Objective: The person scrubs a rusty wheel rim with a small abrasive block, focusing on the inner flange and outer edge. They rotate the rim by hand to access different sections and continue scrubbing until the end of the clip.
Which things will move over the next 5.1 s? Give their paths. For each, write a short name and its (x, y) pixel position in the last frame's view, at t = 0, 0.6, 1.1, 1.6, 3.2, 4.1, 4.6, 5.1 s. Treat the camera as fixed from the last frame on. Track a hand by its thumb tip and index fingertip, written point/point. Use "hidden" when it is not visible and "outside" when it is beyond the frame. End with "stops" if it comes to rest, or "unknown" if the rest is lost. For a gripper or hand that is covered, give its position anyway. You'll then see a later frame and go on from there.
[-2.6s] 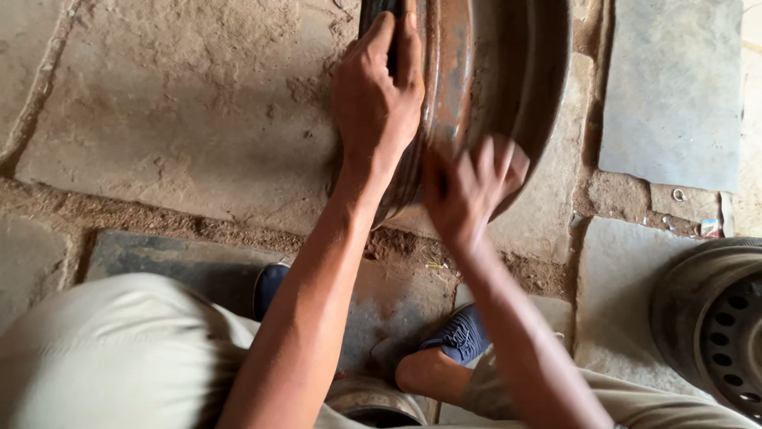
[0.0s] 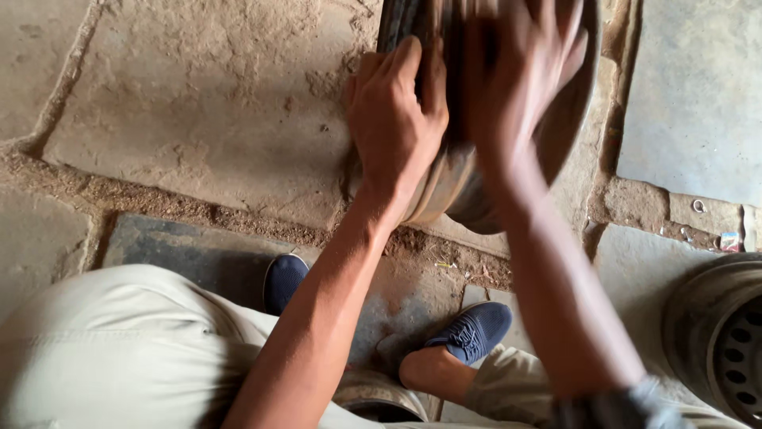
small dark abrasive block: (486, 50) (476, 85) (487, 61) hidden (494, 14) (489, 10) (487, 22) (489, 49)
left hand: (435, 55)/(423, 65) (433, 62)/(422, 75) (442, 61)/(433, 77) (444, 45)/(436, 53) (435, 37)/(425, 63) (435, 72)/(428, 92) (432, 100)/(428, 113) (429, 108)/(425, 122)
right hand: (474, 57)/(487, 45) (467, 58)/(480, 39) (476, 29)/(482, 27) unknown

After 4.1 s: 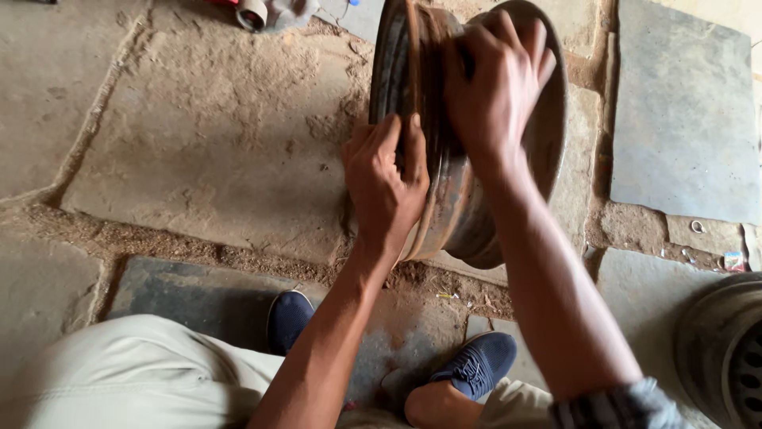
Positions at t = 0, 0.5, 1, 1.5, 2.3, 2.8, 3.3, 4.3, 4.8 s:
small dark abrasive block: (464, 62) (463, 73) (466, 97) (462, 102) (464, 152) (464, 132) (465, 84) (451, 78) (445, 82)
left hand: (415, 124)/(412, 140) (415, 148)/(414, 158) (412, 155)/(412, 167) (411, 145)/(410, 163) (419, 133)/(416, 146) (419, 123)/(417, 143) (412, 105)/(415, 108) (420, 103)/(420, 96) (415, 92)/(422, 95)
right hand: (451, 58)/(457, 63) (446, 54)/(453, 56) (451, 71)/(456, 64) (448, 84)/(457, 80) (445, 132)/(450, 128) (450, 108)/(454, 101) (451, 67)/(465, 47) (439, 74)/(443, 84) (435, 62)/(442, 55)

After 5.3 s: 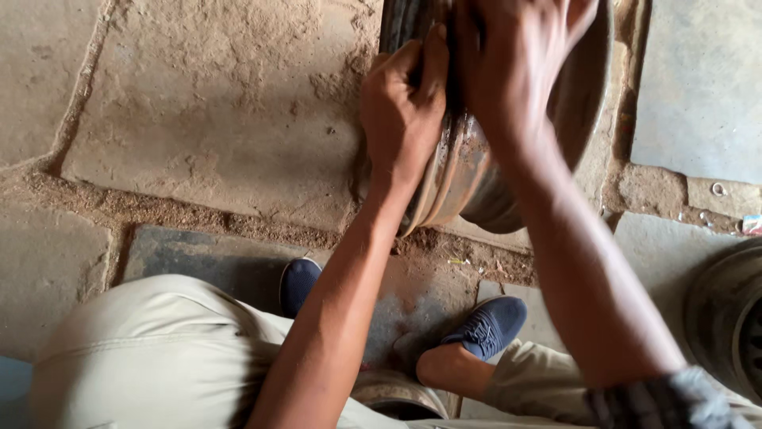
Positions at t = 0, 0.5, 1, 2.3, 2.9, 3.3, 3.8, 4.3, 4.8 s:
small dark abrasive block: (474, 31) (464, 56) (466, 53) (469, 134) (456, 128) (456, 105) (456, 126) (464, 107) (472, 97)
left hand: (439, 46)/(447, 60) (433, 44)/(427, 56) (422, 46)/(422, 60) (418, 152)/(417, 93) (435, 144)/(428, 96) (434, 144)/(429, 94) (434, 152)/(428, 101) (438, 156)/(428, 97) (430, 154)/(429, 109)
right hand: (466, 5)/(476, 3) (459, 28)/(448, 10) (454, 36)/(441, 17) (447, 139)/(450, 100) (444, 115)/(441, 83) (449, 114)/(432, 81) (442, 117)/(436, 83) (444, 124)/(444, 91) (459, 120)/(455, 85)

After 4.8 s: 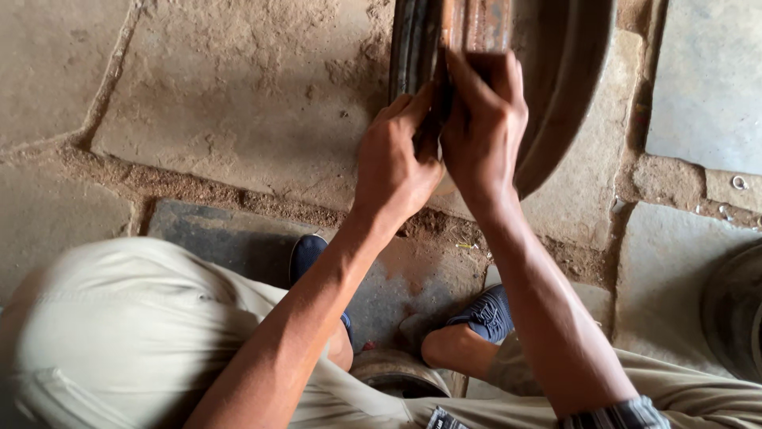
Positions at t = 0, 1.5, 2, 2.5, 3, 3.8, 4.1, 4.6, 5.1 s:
rusty steel wheel rim: (500, 64) (505, 60) (503, 68) (504, 62) (495, 61) (487, 69) (480, 64) (477, 64) (474, 70)
small dark abrasive block: (473, 72) (479, 134) (477, 101) (476, 101) (472, 95) (463, 15) outside outside (474, 15)
left hand: (433, 134)/(431, 87) (448, 145)/(429, 102) (432, 97)/(429, 109) (423, 101)/(429, 111) (420, 102)/(426, 102) (431, 103)/(429, 103) (433, 99)/(429, 99) (437, 97)/(435, 104) (435, 101)/(430, 99)
right hand: (461, 96)/(455, 59) (451, 118)/(447, 100) (462, 92)/(460, 85) (457, 78)/(456, 79) (453, 59)/(449, 62) (430, 9)/(426, 3) (425, 40)/(425, 33) (417, 14)/(414, 10) (427, 2)/(441, 5)

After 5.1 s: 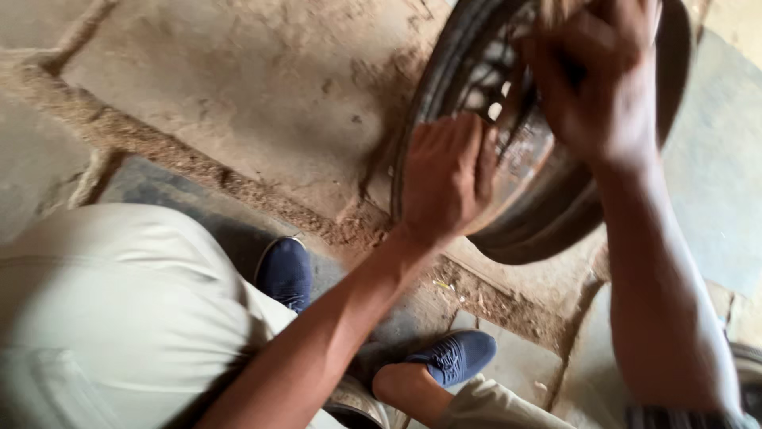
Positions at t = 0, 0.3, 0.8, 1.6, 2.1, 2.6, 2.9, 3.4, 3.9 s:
rusty steel wheel rim: (538, 117) (556, 106) (570, 102) (558, 104) (555, 104) (552, 106) (549, 103) (577, 109) (575, 111)
small dark abrasive block: (567, 67) (562, 78) (556, 78) (566, 49) (564, 41) (572, 7) (549, 58) (537, 137) (541, 144)
left hand: (490, 136)/(483, 131) (495, 133)/(486, 140) (494, 128)/(486, 142) (485, 134)/(479, 145) (491, 137)/(481, 156) (488, 138)/(484, 149) (477, 138)/(471, 151) (489, 139)/(487, 134) (513, 32)/(501, 56)
right hand: (521, 39)/(537, 46) (525, 61)/(528, 46) (528, 33)/(537, 46) (541, 15)/(534, 11) (530, 9)/(532, 21) (526, 7)/(524, 12) (531, 23)/(533, 16) (527, 119)/(531, 106) (528, 117)/(527, 109)

